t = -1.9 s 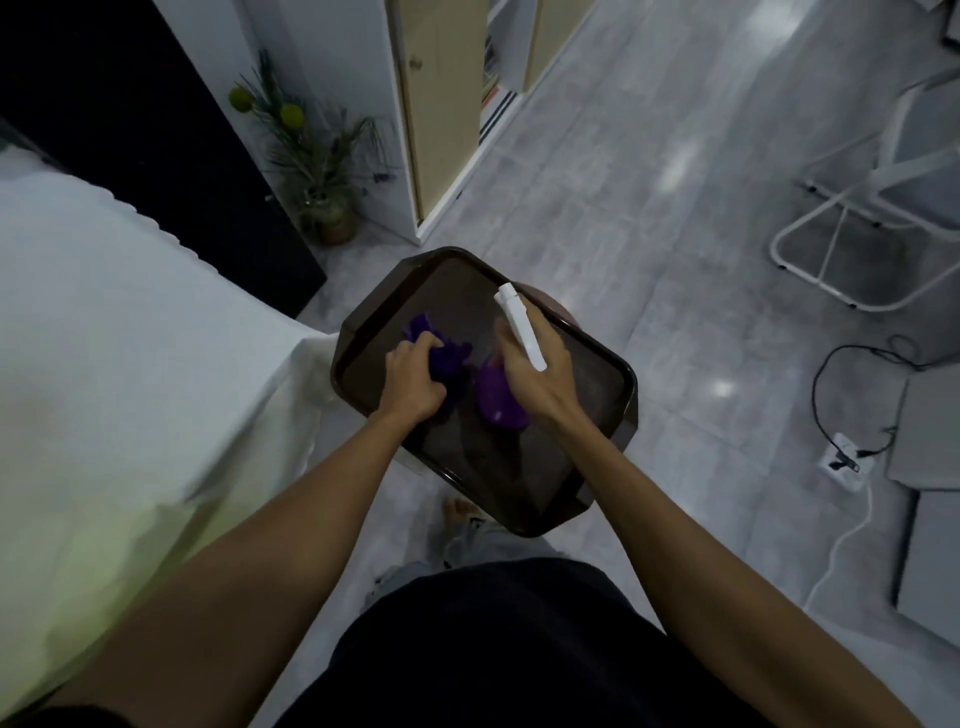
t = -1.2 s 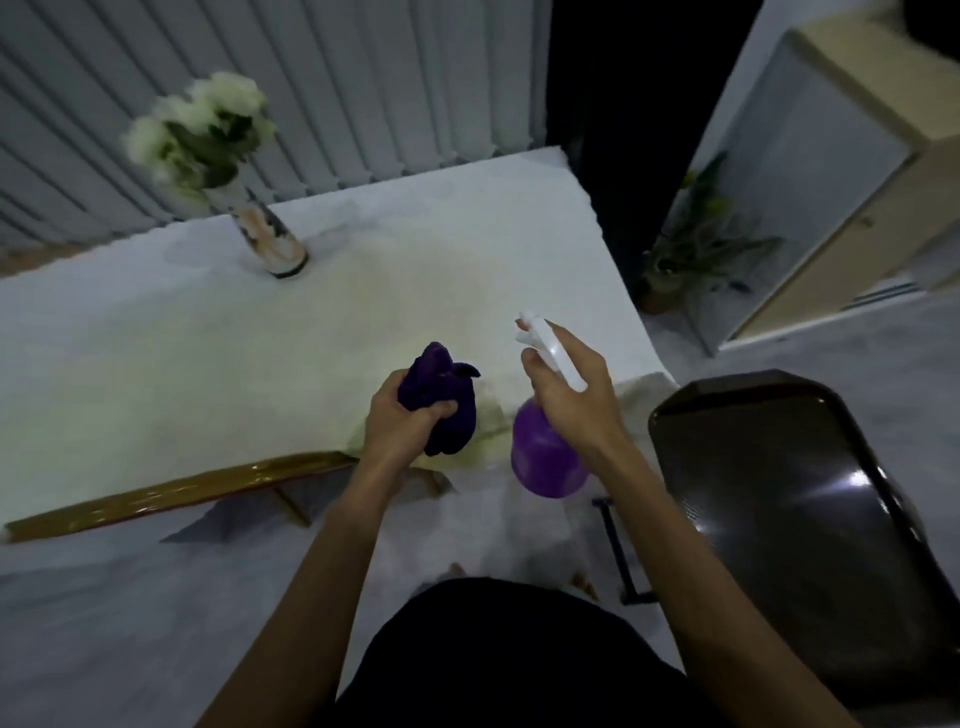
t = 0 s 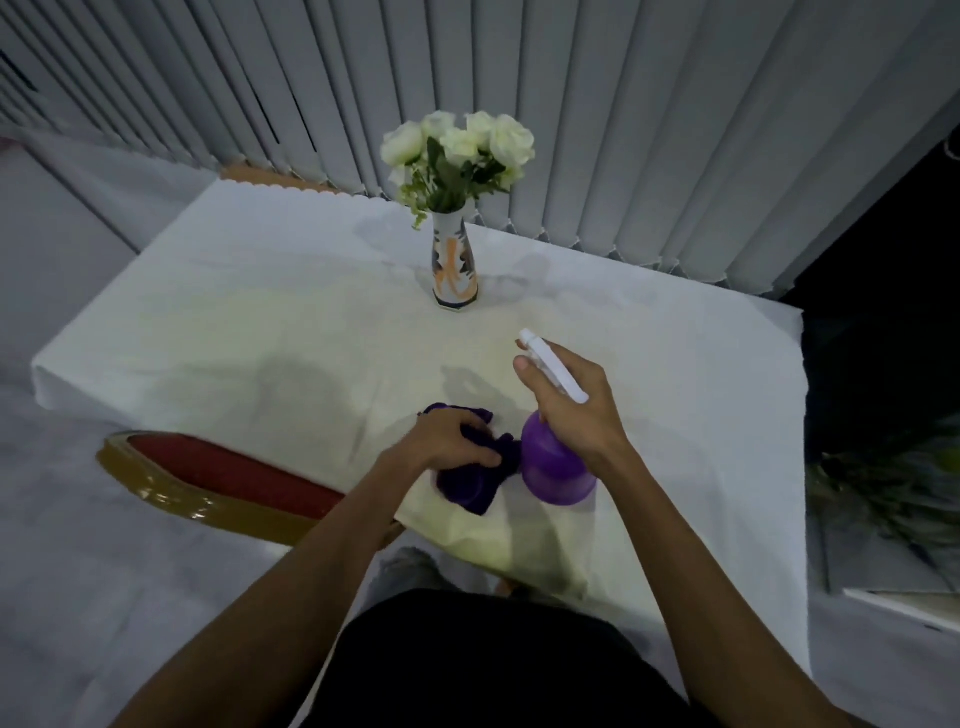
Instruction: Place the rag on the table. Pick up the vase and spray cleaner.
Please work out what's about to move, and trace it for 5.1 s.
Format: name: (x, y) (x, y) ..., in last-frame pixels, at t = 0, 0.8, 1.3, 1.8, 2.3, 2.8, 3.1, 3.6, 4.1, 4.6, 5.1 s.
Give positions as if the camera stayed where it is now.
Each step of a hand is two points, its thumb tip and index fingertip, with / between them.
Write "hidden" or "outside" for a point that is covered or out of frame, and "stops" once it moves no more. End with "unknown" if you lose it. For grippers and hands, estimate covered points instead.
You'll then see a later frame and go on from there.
purple spray bottle: (558, 447) (542, 375) (568, 351) (585, 362) (566, 356) (556, 371) (563, 396) (568, 368) (569, 355) (560, 332) (557, 374)
painted vase with white roses: (453, 248) (452, 246) (459, 209) (449, 188) (451, 173) (440, 169) (436, 156) (451, 147) (440, 140) (433, 156) (420, 154)
left hand: (498, 461)/(484, 429) (464, 217)/(443, 206) (463, 158)/(459, 153) (460, 122)/(455, 122) (477, 94)/(443, 90) (469, 79)/(412, 83) (455, 71)/(414, 72) (434, 85)/(438, 79) (443, 47)/(449, 70) (430, 66)/(456, 81) (420, 97)/(427, 80)
right hand: (520, 357)/(516, 339) (495, 272)/(493, 280) (509, 229)/(519, 250) (519, 228)/(530, 251) (505, 213)/(511, 235) (493, 239)/(505, 263) (499, 269)/(509, 291) (520, 229)/(524, 253) (515, 207)/(526, 239) (510, 175)/(508, 199) (491, 242)/(503, 268)

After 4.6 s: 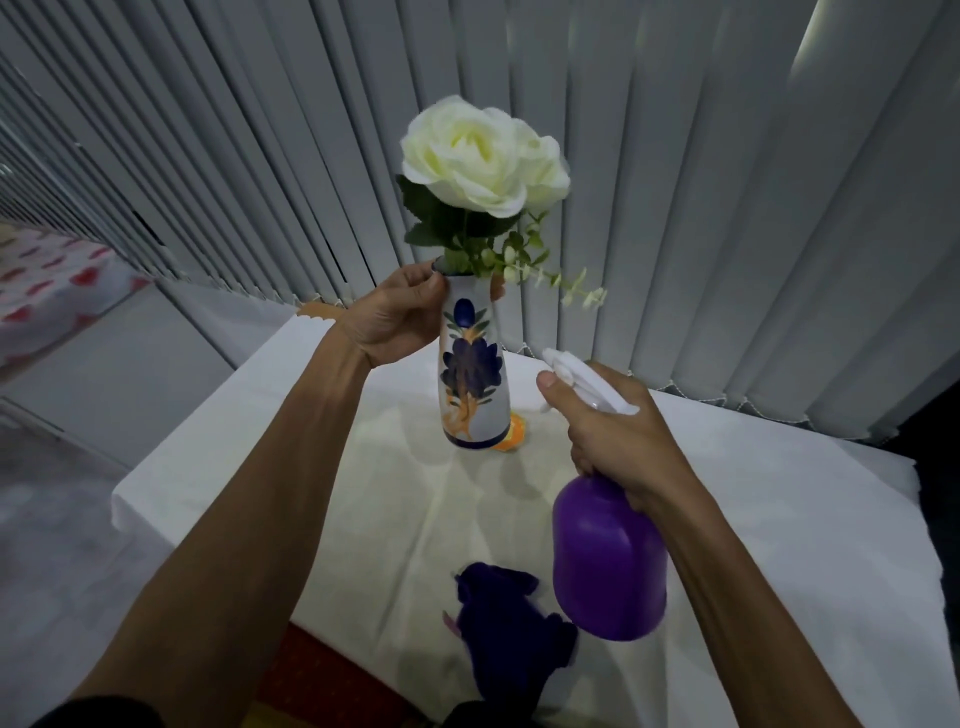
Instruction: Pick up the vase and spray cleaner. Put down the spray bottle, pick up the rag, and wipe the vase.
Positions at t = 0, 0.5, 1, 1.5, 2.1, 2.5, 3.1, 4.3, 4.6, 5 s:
dark purple rag: (510, 630) (510, 630) (510, 630) (510, 630) (510, 630) (507, 633) (454, 468) (505, 489) (494, 484) (483, 458)
purple spray bottle: (607, 534) (608, 581) (627, 554) (626, 528) (639, 523) stops
painted vase with white roses: (473, 339) (463, 327) (483, 374) (498, 419) (494, 465) (468, 482) (434, 450) (456, 408) (450, 406) (443, 393)
left hand: (466, 283)/(495, 279) (462, 289)/(469, 271) (503, 333)/(488, 320) (508, 392)/(494, 374) (503, 441)/(488, 417) (478, 459)/(464, 434) (445, 411)/(435, 398) (457, 355)/(451, 336) (459, 359)/(447, 337) (450, 335)/(431, 326)
right hand: (547, 370)/(546, 387) (529, 429)/(542, 457) (585, 440)/(581, 441) (617, 449)/(625, 423) (617, 565)/(635, 530) (472, 666)/(479, 594) (470, 441)/(489, 405) (517, 429)/(488, 439) (499, 440)/(482, 439) (522, 402)/(507, 396)

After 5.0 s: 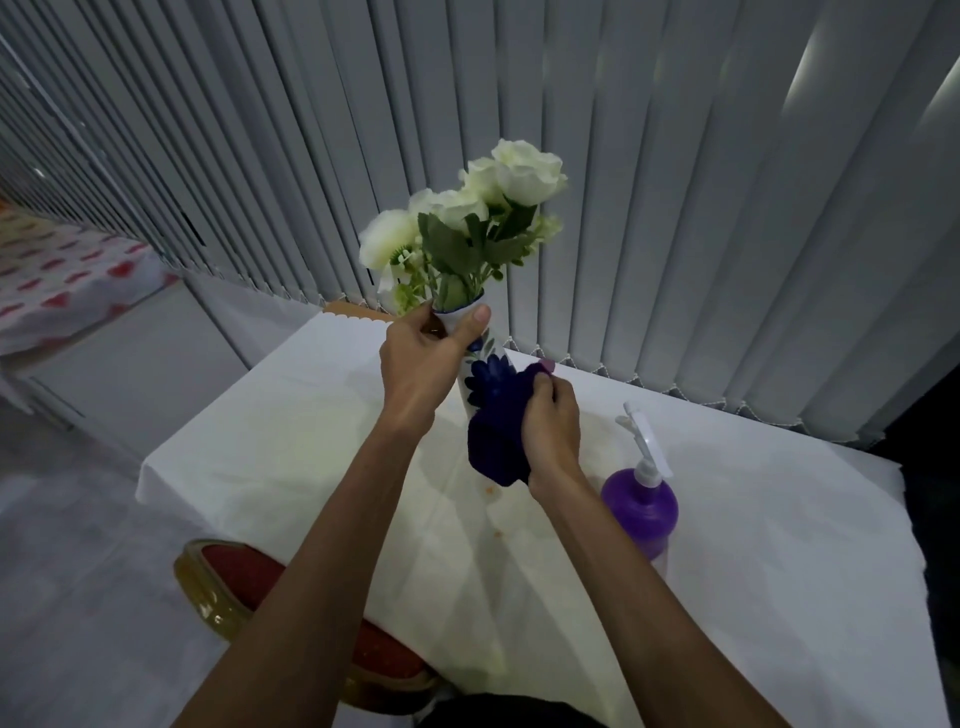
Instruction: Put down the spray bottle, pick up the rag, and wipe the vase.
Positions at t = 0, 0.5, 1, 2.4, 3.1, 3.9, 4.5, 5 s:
dark purple rag: (504, 426) (520, 466) (515, 474) (501, 462) (511, 438) (504, 418) (490, 430) (489, 444)
painted vase with white roses: (477, 357) (486, 393) (495, 378) (480, 371) (477, 377) (491, 357) (458, 351) (463, 353)
left hand: (488, 304)/(469, 301) (499, 351)/(490, 342) (499, 340)/(498, 324) (475, 324)/(480, 322) (478, 353)/(473, 342) (490, 331)/(488, 316) (462, 320)/(448, 323) (466, 323)/(464, 308)
right hand: (542, 376)/(527, 373) (517, 403)/(498, 416) (526, 423)/(491, 425) (511, 404)/(496, 413) (530, 370)/(506, 384) (522, 347)/(503, 359) (529, 373)/(524, 372) (525, 362)/(498, 376)

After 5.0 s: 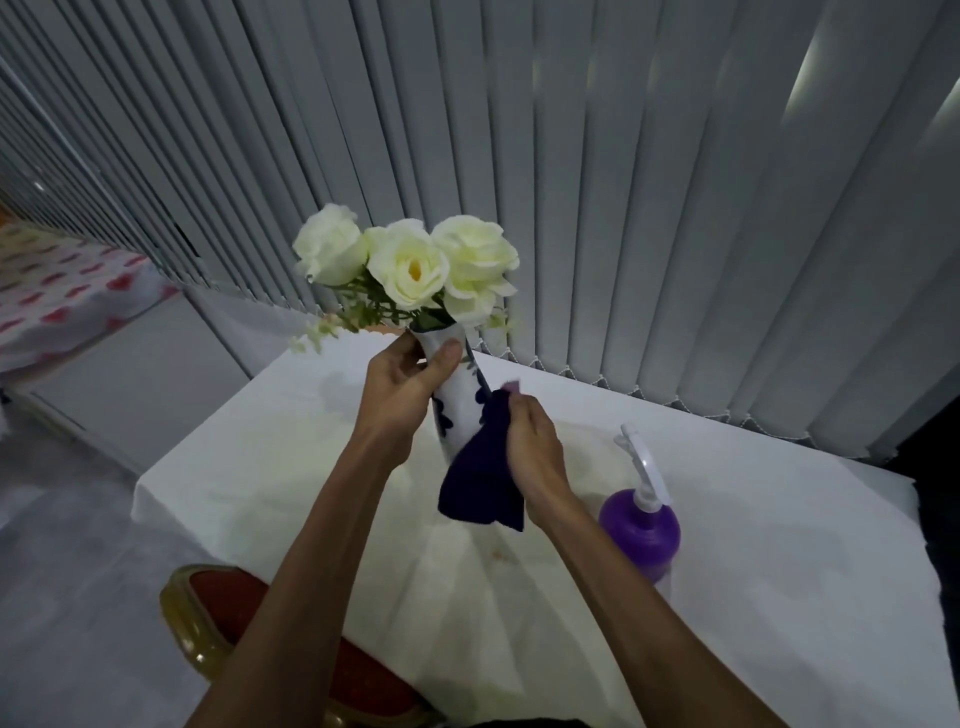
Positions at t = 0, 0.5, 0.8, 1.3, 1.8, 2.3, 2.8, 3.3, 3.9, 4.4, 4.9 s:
dark purple rag: (483, 468) (475, 436) (483, 452) (495, 464) (478, 473) (489, 477) (473, 452) (492, 479) (523, 494) (531, 503) (521, 506)
painted vase with white roses: (453, 377) (466, 386) (458, 384) (458, 382) (456, 396) (466, 398) (459, 389) (460, 384) (482, 375) (507, 390) (507, 396)
left hand: (456, 346)/(453, 330) (465, 361)/(471, 353) (457, 355)/(461, 348) (446, 346)/(451, 333) (454, 344)/(443, 342) (466, 361)/(462, 358) (464, 366)/(468, 363) (455, 344)/(453, 341) (490, 354)/(474, 347) (511, 390)/(495, 371) (515, 402)/(502, 382)
right hand: (519, 383)/(492, 397) (499, 335)/(472, 339) (514, 368)/(483, 367) (495, 393)/(475, 406) (529, 407)/(502, 423) (513, 392)/(490, 399) (500, 354)/(473, 354) (518, 405)/(488, 430) (539, 423)/(530, 450) (538, 442)/(533, 463) (529, 440)/(531, 468)

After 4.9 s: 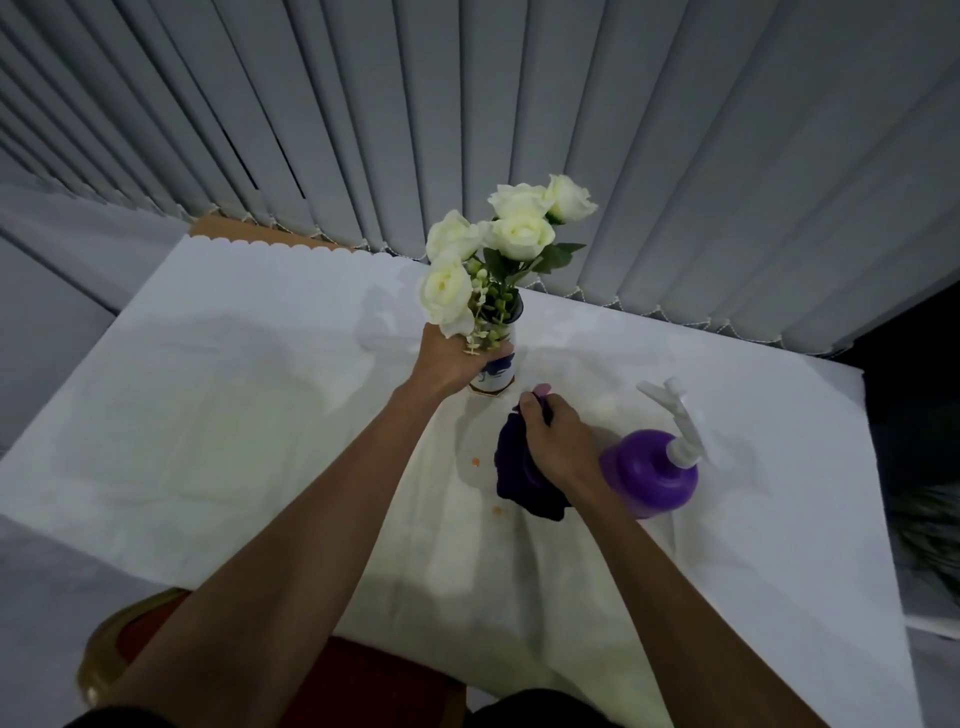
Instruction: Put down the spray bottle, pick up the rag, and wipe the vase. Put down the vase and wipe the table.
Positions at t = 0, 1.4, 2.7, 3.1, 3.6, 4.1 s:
dark purple rag: (526, 465) (508, 458) (369, 415) (466, 529) (618, 638) (534, 609)
left hand: (510, 348)/(485, 320) (423, 471)/(410, 436) (250, 467)/(231, 445) (288, 463)/(263, 436) (482, 551)/(478, 502) (510, 625)/(529, 543)
right hand: (529, 390)/(528, 418) (481, 451)/(489, 425) (356, 416)/(352, 390) (451, 534)/(462, 498) (589, 620)/(623, 596) (557, 580)/(587, 531)

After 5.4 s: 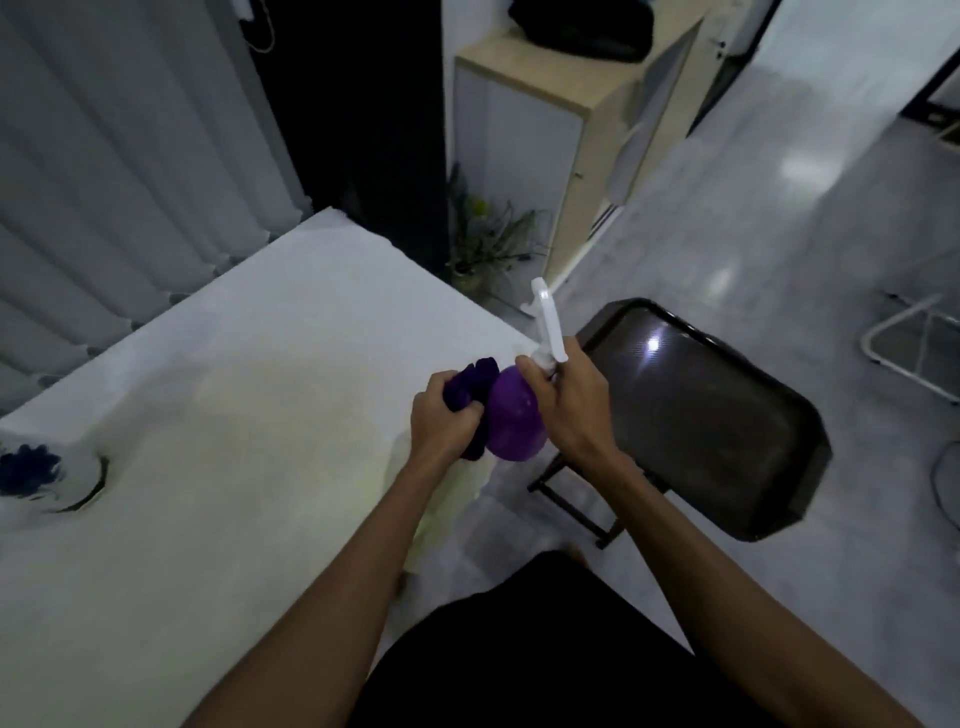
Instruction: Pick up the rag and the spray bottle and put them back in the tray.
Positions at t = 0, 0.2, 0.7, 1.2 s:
dark purple rag: (474, 402) (585, 375) (671, 365) (665, 365)
purple spray bottle: (519, 401) (622, 381) (735, 386) (735, 385)
left hand: (477, 411)/(470, 383) (596, 385)/(584, 357) (686, 386)/(683, 359) (684, 401)/(670, 362)
right hand: (522, 356)/(543, 371) (640, 341)/(660, 357) (763, 355)/(772, 363) (760, 378)/(782, 356)

